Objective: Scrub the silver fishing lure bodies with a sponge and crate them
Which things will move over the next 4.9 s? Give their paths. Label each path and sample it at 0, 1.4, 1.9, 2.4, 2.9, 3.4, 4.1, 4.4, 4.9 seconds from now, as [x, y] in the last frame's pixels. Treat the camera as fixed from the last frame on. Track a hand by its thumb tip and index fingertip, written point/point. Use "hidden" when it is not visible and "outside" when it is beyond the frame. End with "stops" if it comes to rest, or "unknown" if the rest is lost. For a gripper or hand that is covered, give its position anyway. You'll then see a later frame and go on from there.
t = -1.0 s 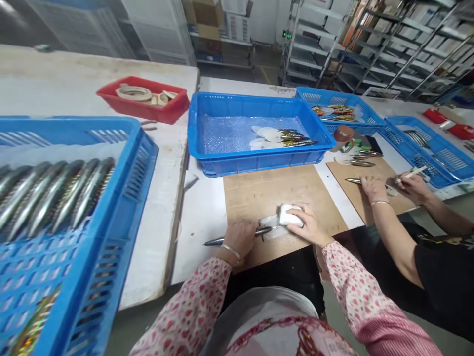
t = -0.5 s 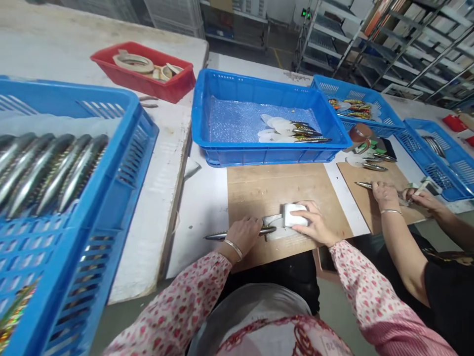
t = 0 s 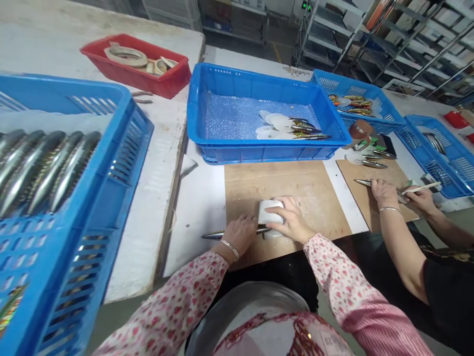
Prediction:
white sponge block: [270, 212] [270, 213] [290, 213] [293, 210] [303, 204] [294, 213] [298, 204] [295, 207] [286, 225]
dark-backed lure with orange belly: [246, 232] [245, 232] [248, 232] [246, 230] [261, 236] stops
left hand: [255, 227]/[255, 227] [253, 226]/[254, 227] [253, 226]/[255, 228] [254, 226]/[255, 227] [270, 236]/[265, 227] [273, 237]/[268, 232] stops
right hand: [280, 226]/[278, 212] [281, 225]/[280, 212] [286, 225]/[285, 212] [285, 223]/[285, 211] [305, 211]/[305, 196] [289, 222]/[290, 212] [288, 221]/[291, 211] [287, 221]/[290, 210] [285, 225]/[288, 213]

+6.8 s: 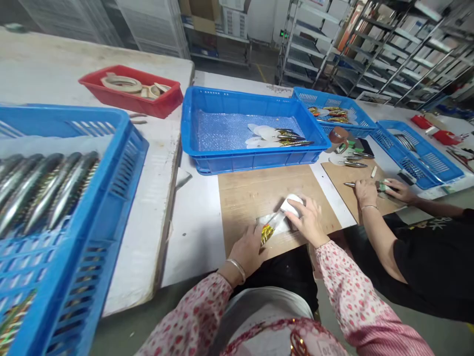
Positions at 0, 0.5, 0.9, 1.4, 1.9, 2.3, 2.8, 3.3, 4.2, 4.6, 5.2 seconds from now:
white sponge block: [292, 205] [290, 213] [289, 202] [287, 220] [289, 226] [293, 208] [288, 206] [303, 196] [275, 209] [276, 213] [301, 218]
dark-backed lure with orange belly: [261, 239] [262, 247] [265, 246] [263, 248] [262, 247] [262, 244] [261, 243] [260, 241] [253, 228] [252, 229] [256, 223]
left hand: [262, 244]/[264, 228] [276, 249]/[270, 230] [273, 248]/[271, 231] [275, 248]/[271, 231] [275, 249]/[271, 230] [274, 248]/[270, 230] [273, 248]/[270, 230] [263, 247]/[268, 228] [252, 225]/[256, 225] stops
right hand: [286, 213]/[289, 202] [284, 221]/[286, 211] [283, 216]/[285, 206] [284, 225]/[286, 214] [287, 228]/[287, 216] [287, 218]/[289, 208] [284, 218]/[286, 208] [300, 198]/[301, 190] [280, 220]/[280, 211] [284, 226]/[282, 215] [291, 229]/[288, 218]

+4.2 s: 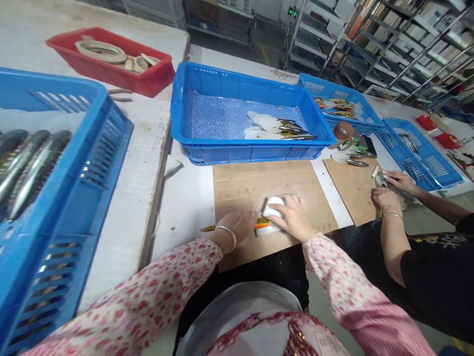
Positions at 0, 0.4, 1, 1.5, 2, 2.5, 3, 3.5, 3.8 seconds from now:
white sponge block: [273, 208] [273, 211] [300, 218] [276, 214] [296, 229] [278, 230] [307, 220] [285, 212] [303, 218]
dark-backed lure with orange belly: [248, 224] [247, 226] [252, 220] [250, 215] [252, 214] [253, 212] [247, 223] [244, 227] [247, 229]
left hand: [248, 223]/[251, 222] [250, 222]/[252, 222] [249, 220]/[251, 221] [249, 223]/[249, 220] [248, 222]/[248, 218] [249, 222]/[248, 219] [246, 225]/[250, 220] [241, 234]/[249, 223] [241, 231]/[248, 224]
right hand: [278, 220]/[278, 210] [281, 225]/[280, 214] [288, 229]/[286, 217] [281, 231]/[280, 218] [286, 245]/[284, 228] [280, 250]/[275, 233] [300, 230]/[300, 215] [281, 224]/[282, 211] [287, 225]/[288, 212]

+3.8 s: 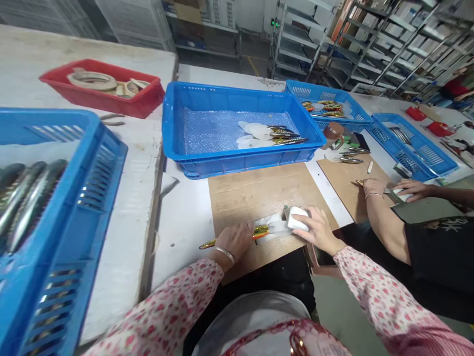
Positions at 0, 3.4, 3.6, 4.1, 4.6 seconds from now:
white sponge block: [298, 219] [298, 205] [299, 204] [296, 203] [293, 203]
dark-backed lure with orange belly: [244, 236] outside outside hidden hidden
left hand: [239, 239]/[246, 231] outside/[1, 323] outside [240, 146]/[237, 136] unknown
right hand: [284, 227]/[283, 215] [296, 207]/[301, 199] [295, 207]/[299, 198] [291, 207]/[295, 198] [286, 208]/[292, 198]

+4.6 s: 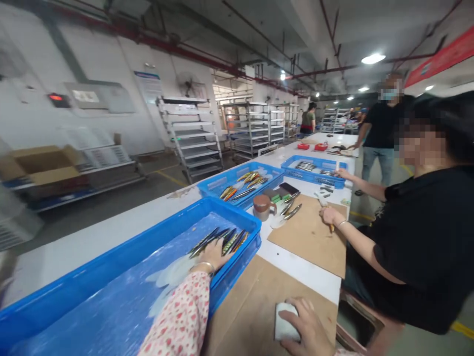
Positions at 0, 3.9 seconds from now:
white sponge block: [287, 322] [286, 309]
right hand: [286, 343]/[281, 317] [278, 327]/[279, 308]

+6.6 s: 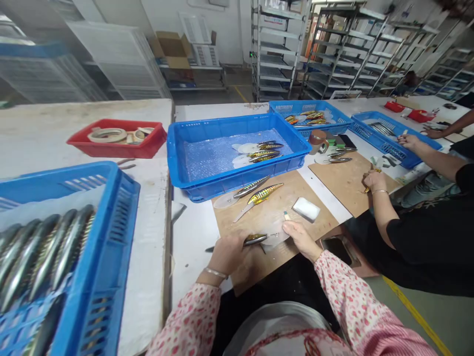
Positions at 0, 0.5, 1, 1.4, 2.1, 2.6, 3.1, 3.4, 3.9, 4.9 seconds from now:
dark-backed silver lure: [243, 242] [238, 234] [233, 228] [247, 226] stops
small cream scraper stick: [287, 217] [287, 217] [291, 215] [293, 217] [281, 232] [280, 235] [275, 237] [276, 241] stops
right hand: [288, 221]/[285, 232] [288, 226]/[292, 223] [291, 224]/[285, 221] [290, 224]/[292, 218] [271, 234]/[273, 231] [270, 237]/[268, 237] [268, 238]/[270, 238] [267, 241]/[270, 239] [269, 242]/[274, 242] [270, 243]/[275, 242]

